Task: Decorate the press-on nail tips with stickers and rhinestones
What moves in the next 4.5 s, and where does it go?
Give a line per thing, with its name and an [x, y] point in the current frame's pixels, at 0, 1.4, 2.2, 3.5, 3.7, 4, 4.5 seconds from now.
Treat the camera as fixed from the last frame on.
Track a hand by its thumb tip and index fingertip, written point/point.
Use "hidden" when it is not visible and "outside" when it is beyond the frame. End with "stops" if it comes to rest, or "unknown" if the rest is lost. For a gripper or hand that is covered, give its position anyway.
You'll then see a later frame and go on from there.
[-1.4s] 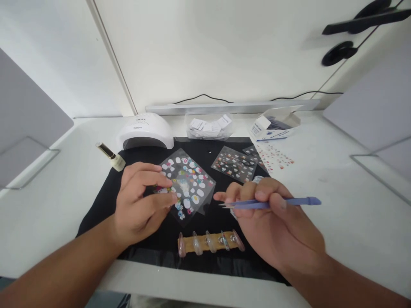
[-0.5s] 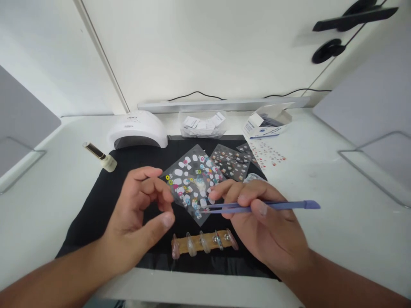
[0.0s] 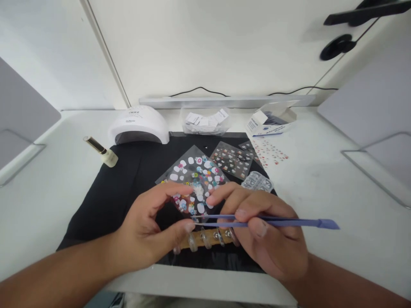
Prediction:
purple tweezers: [265, 222] [282, 228] [279, 230] [270, 241] [268, 239] [266, 239] [264, 239]
white and colorful flower sticker sheet: [193, 182] [195, 195] [200, 180] [200, 183] [199, 184] [200, 185] [201, 187]
left hand: [192, 222]/[196, 192] [180, 194]/[176, 187] [192, 229]/[195, 195] [178, 201]/[187, 194] [180, 204]/[189, 198] [179, 206]/[188, 202] [179, 209]/[188, 205]
right hand: [251, 219]/[238, 222] [264, 233]/[243, 231] [252, 225]/[239, 222] [231, 229]/[223, 229] [229, 229]/[221, 231] [230, 231]/[223, 236] [232, 232]/[222, 235]

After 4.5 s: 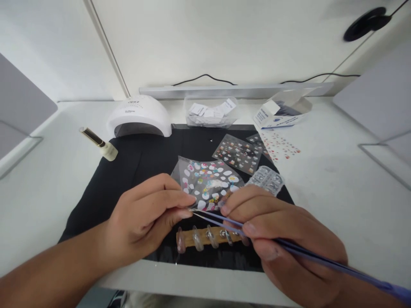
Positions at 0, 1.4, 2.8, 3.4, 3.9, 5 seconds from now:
purple tweezers: [292, 248] [289, 246] [283, 247] [283, 246] [286, 249] [293, 247]
white and colorful flower sticker sheet: [209, 183] [216, 178] [217, 190] [217, 194] [218, 197] [225, 188]
left hand: [185, 207]/[195, 203] [189, 207]/[199, 191] [188, 205]/[198, 196] [188, 211]/[198, 205] [189, 212]/[202, 207] [194, 224]/[204, 209]
right hand: [247, 236]/[239, 242] [257, 241]/[242, 239] [245, 243]/[238, 231] [254, 246]/[241, 233] [259, 250]/[242, 241] [273, 249]/[253, 247]

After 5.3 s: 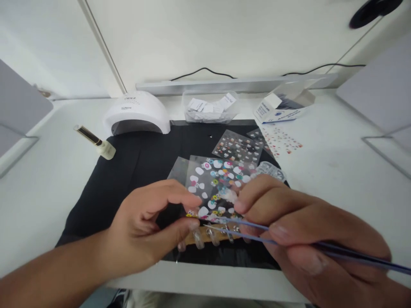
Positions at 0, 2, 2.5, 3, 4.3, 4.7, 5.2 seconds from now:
purple tweezers: [308, 246] hidden hidden [396, 188] hidden hidden hidden
white and colorful flower sticker sheet: [218, 188] hidden hidden [282, 129] hidden [287, 159] [271, 155]
second nail tip holder strip: [44, 92] [44, 92] [56, 86] [37, 121] hidden [138, 131] [141, 135]
left hand: [196, 220]/[208, 206] [85, 100]/[79, 99] [89, 101]/[83, 99] [61, 145]/[52, 143] unknown

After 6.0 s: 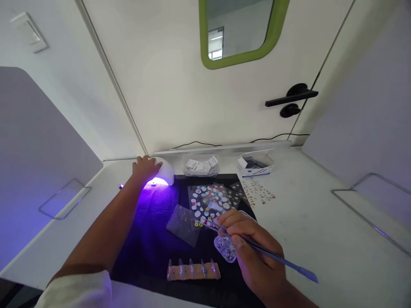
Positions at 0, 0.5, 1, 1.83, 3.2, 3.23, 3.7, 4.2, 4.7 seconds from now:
purple tweezers: [258, 248] [255, 249] [232, 243] [208, 242] [202, 243] [202, 243] [200, 241] stops
white and colorful flower sticker sheet: [211, 204] [209, 205] [196, 210] [185, 216] [183, 226] [181, 225] [182, 225] [181, 221] [181, 221]
left hand: [159, 164]/[155, 159] [158, 165]/[155, 157] [166, 234]/[169, 205] [175, 245]/[178, 224] [171, 236]/[175, 238] [172, 237]/[175, 238] [172, 239]/[175, 238] [175, 247]/[175, 233] [174, 247]/[176, 232]
right hand: [235, 234]/[227, 236] [233, 235]/[225, 236] [219, 238]/[209, 238] [200, 245]/[191, 243] unknown

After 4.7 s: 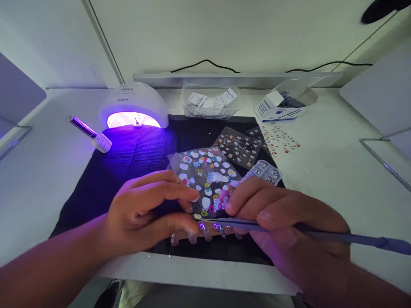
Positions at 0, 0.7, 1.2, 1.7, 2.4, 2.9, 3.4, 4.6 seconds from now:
purple tweezers: [307, 234] [309, 230] outside [238, 230] [235, 226] [235, 224] [233, 221] [239, 216]
white and colorful flower sticker sheet: [207, 180] [190, 158] [181, 160] stops
left hand: [205, 227]/[204, 201] [188, 201]/[189, 177] [144, 180]/[156, 168] [174, 253]/[176, 212] [171, 235]/[171, 223] [171, 235]/[172, 224] [169, 232]/[171, 224] [168, 239]/[177, 220]
right hand: [272, 227]/[256, 229] [281, 226]/[270, 228] [242, 259]/[230, 271] [208, 226]/[200, 236] [203, 228]/[199, 234] [203, 227]/[199, 232] [204, 225]/[199, 232] [209, 220]/[205, 224]

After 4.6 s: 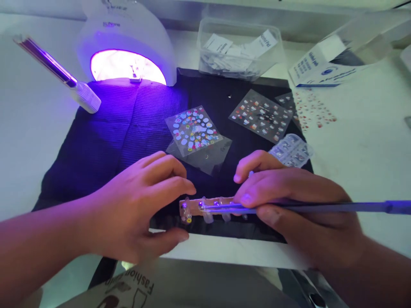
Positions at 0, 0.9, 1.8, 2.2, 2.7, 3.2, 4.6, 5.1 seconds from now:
purple tweezers: [308, 207] hidden hidden hidden outside hidden hidden hidden
white and colorful flower sticker sheet: [194, 131] [194, 131] [194, 131] [200, 130] [202, 120] [247, 142] [232, 177] [236, 179]
left hand: [183, 220]/[194, 200] [178, 211]/[199, 228] [191, 141]/[192, 112] [195, 146]/[199, 107] [201, 120]/[200, 101] [233, 145]/[217, 94] [216, 149]/[252, 123] [222, 160]/[250, 155]

